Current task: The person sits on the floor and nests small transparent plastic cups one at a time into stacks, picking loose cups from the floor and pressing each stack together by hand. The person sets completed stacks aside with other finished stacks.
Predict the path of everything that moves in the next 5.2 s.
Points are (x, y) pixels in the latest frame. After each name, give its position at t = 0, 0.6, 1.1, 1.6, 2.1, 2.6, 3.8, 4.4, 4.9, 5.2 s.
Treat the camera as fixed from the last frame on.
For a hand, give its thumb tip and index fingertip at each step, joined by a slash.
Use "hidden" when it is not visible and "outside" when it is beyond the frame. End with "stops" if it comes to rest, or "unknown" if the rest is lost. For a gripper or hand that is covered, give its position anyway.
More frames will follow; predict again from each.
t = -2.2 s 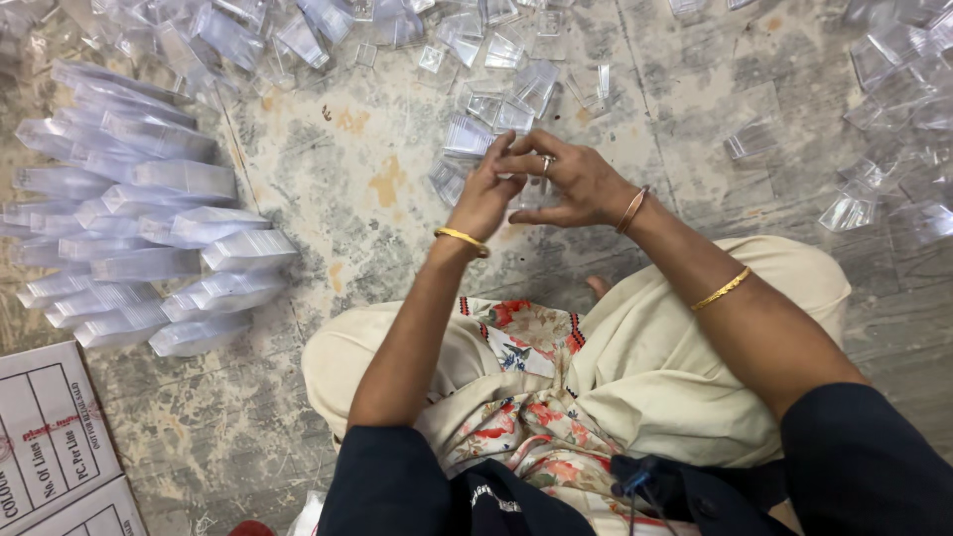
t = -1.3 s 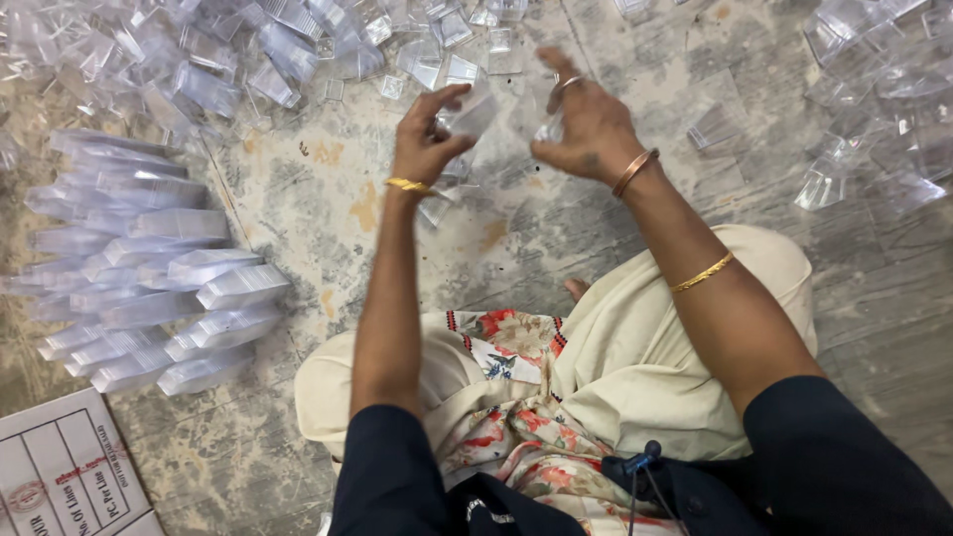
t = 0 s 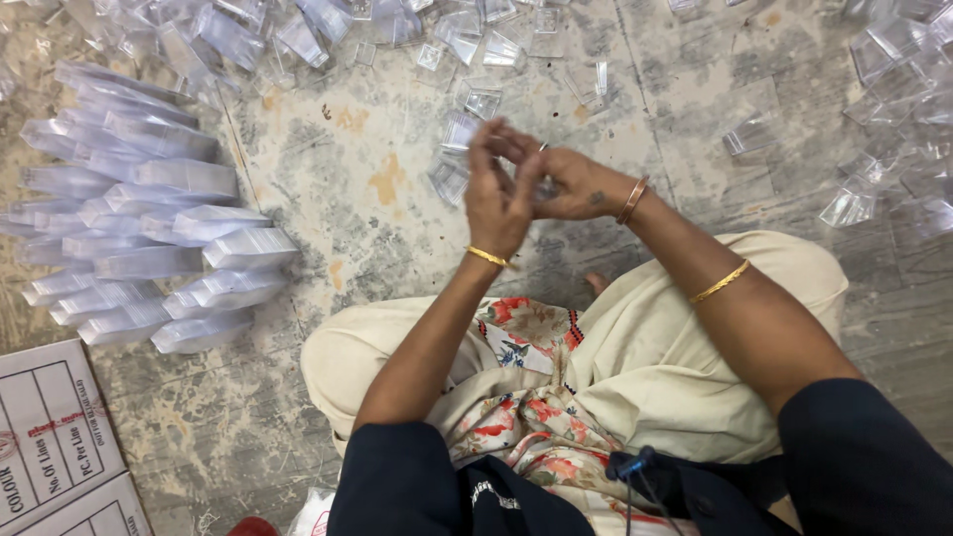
stack of clear plastic cups: (533, 179) (561, 158) (562, 147) (557, 151) (548, 147) (557, 147) (549, 168) (561, 141) (517, 168) (516, 177)
clear plastic cup: hidden hidden hidden hidden (453, 180) (453, 180) (490, 125) hidden hidden hidden
left hand: (534, 160)/(496, 121) (458, 114)/(451, 119) (505, 138)/(496, 104) (477, 108)/(468, 107) (471, 62)/(477, 22) (446, 70)/(423, 42) (500, 145)/(478, 110) (475, 157)/(462, 125) (477, 152)/(488, 127) (498, 161)/(520, 123)
right hand: (512, 218)/(487, 159) (562, 116)/(527, 107) (544, 123)/(532, 94) (525, 150)/(521, 93) (528, 146)/(525, 105) (526, 151)/(523, 106) (524, 178)/(520, 126) (538, 136)/(531, 83) (520, 198)/(498, 121) (516, 202)/(495, 124)

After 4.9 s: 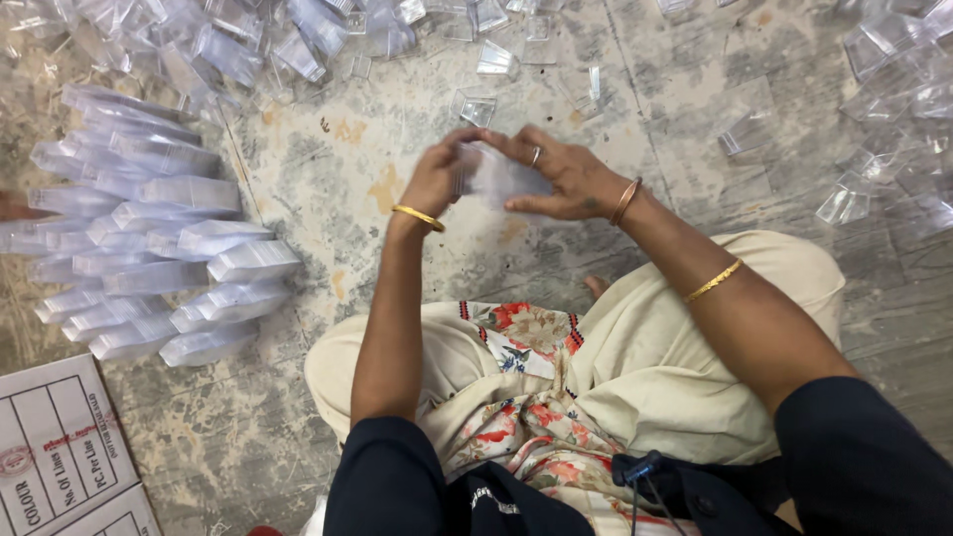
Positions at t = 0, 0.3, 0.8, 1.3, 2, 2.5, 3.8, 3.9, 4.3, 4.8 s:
stack of clear plastic cups: (509, 179) (508, 188) (528, 180) (526, 175) (532, 204) (529, 204) (532, 201) (553, 192) (541, 166) (526, 182)
tall stack of clear plastic cups: hidden hidden hidden hidden hidden hidden hidden (448, 169) (437, 184) (420, 176)
short stack of clear plastic cups: (389, 31) (389, 31) (392, 26) (445, 114) (476, 192) hidden hidden hidden hidden hidden
left hand: (469, 164)/(480, 139) (491, 172)/(510, 135) (392, 35)/(384, 27) (409, 93)/(429, 96) (465, 200)/(462, 179) (473, 200)/(467, 175) (486, 201)/(442, 146) (451, 187)/(412, 141) (453, 178)/(424, 146) (479, 190)/(475, 169)
right hand: (512, 209)/(488, 134) (508, 213)/(485, 137) (509, 188)/(490, 127) (510, 187)/(495, 115) (517, 211)/(482, 169) (516, 210)/(484, 169) (516, 205)/(505, 170) (516, 190)/(511, 150) (529, 176)/(508, 126) (524, 198)/(502, 165)

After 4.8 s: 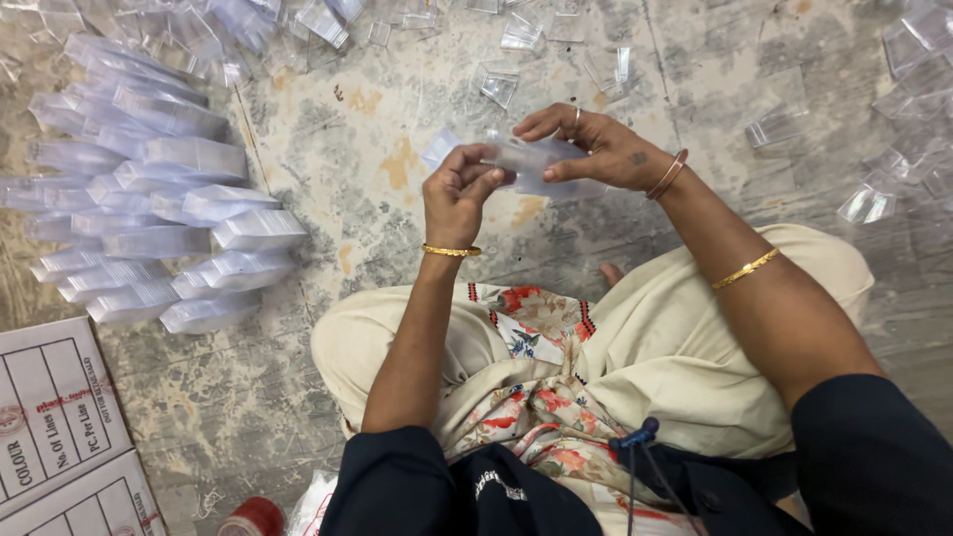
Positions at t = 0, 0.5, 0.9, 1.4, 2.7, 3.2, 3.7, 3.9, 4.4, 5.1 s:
stack of clear plastic cups: (548, 165) (542, 170) (549, 168) (574, 144) (549, 162) (564, 162) (571, 150) (577, 148) (578, 146) (582, 138)
tall stack of clear plastic cups: (442, 150) (442, 150) (442, 150) (439, 152) (439, 151) (439, 151) (448, 144) (431, 143) (374, 147) (267, 157)
left hand: (499, 172)/(496, 149) (530, 178)/(516, 171) (513, 168)/(496, 155) (449, 168)/(454, 109) (502, 164)/(506, 154) (484, 158)/(472, 135) (486, 168)/(483, 133) (462, 156)/(463, 124) (396, 155)/(344, 111) (319, 172)/(310, 142)
right hand: (546, 181)/(526, 145) (542, 177)/(543, 147) (546, 172)/(541, 142) (568, 131)/(561, 103) (548, 178)/(529, 137) (560, 175)/(545, 134) (571, 155)/(556, 119) (573, 153)/(558, 117) (578, 151)/(562, 110) (579, 135)/(559, 101)

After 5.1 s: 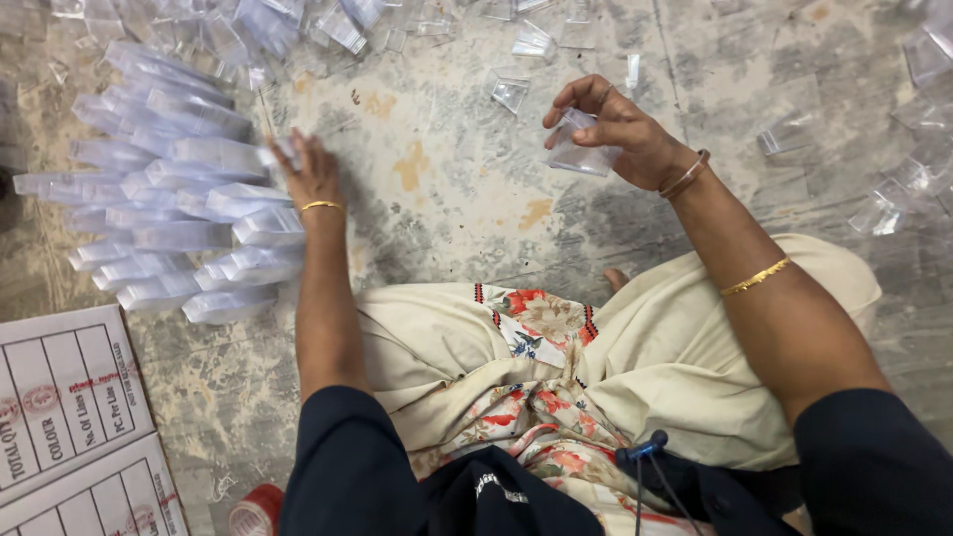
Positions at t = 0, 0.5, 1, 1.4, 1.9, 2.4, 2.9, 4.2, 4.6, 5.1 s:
stack of clear plastic cups: (582, 143) (577, 142) (693, 66) (582, 115) (618, 88) (613, 99) (597, 130) (614, 64) (739, 13) (702, 72)
clear plastic cup: (509, 94) (509, 94) (512, 99) (564, 104) hidden hidden hidden hidden hidden hidden
left hand: (332, 173)/(325, 144) (353, 145)/(328, 113) (506, 84)/(510, 52) (561, 106)/(582, 84) (587, 62)/(597, 32) (555, 112)/(564, 103) (518, 135)/(523, 124) outside (412, 224)/(401, 185) (738, 202)/(800, 163)
right hand: (579, 140)/(560, 107) (574, 132)/(559, 102) (715, 22)/(722, 3) (558, 154)/(562, 76) (621, 102)/(642, 25) (592, 137)/(607, 52) (576, 172)/(582, 85) (611, 83)/(611, 26) (761, 20)/outside (721, 67)/outside

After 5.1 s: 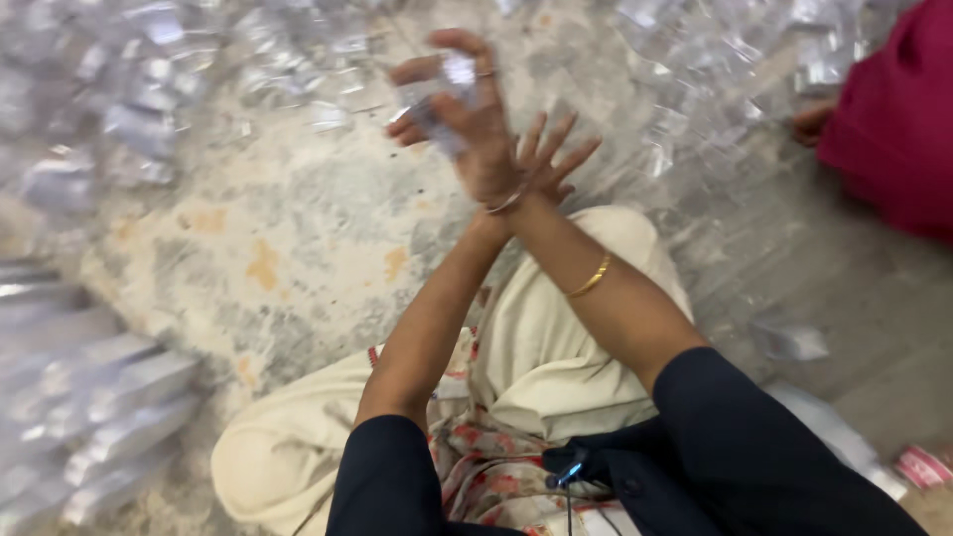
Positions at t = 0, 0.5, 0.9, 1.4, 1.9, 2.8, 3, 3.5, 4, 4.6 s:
stack of clear plastic cups: (442, 104) (439, 75) (397, 159) (391, 292) (394, 269) (455, 150) (486, 103) (474, 111) (440, 127) (449, 124)
left hand: (571, 184)/(597, 135) (416, 70)/(438, 47) (405, 193)/(385, 158) (402, 298)/(391, 294) (413, 278)/(398, 270) (343, 101)/(331, 96) (383, 28)/(315, 19) (416, 64)/(380, 15) (389, 11)/outside (368, 50)/(369, 58)
right hand: (449, 98)/(445, 34) (407, 94)/(442, 27) (377, 161)/(357, 109) (656, 182)/(786, 104) (519, 43)/outside (423, 131)/(434, 111) (466, 88)/(475, 71) (447, 125)/(469, 51) (415, 141)/(421, 96) (421, 139)/(435, 65)

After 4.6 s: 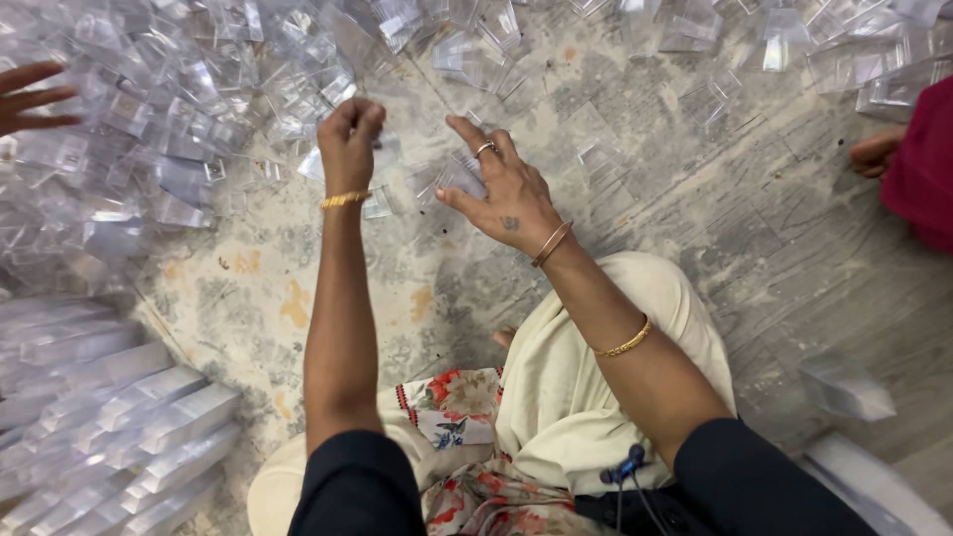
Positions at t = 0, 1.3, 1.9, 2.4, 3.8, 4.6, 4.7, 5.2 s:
stack of clear plastic cups: (469, 182) (446, 231) (452, 221) (454, 205) (422, 200) (441, 188) stops
left hand: (388, 105)/(389, 111) (380, 35)/outside (382, 147)/(379, 91) (352, 98)/(352, 100) (362, 148)/(396, 143) (336, 128)/(294, 113) (336, 114)/(287, 110) (325, 104)/(295, 93)
right hand: (440, 199)/(454, 123) (429, 237)/(407, 203) (422, 220)/(414, 188) (416, 199)/(426, 152) (412, 228)/(410, 123) (423, 196)/(426, 115) stops

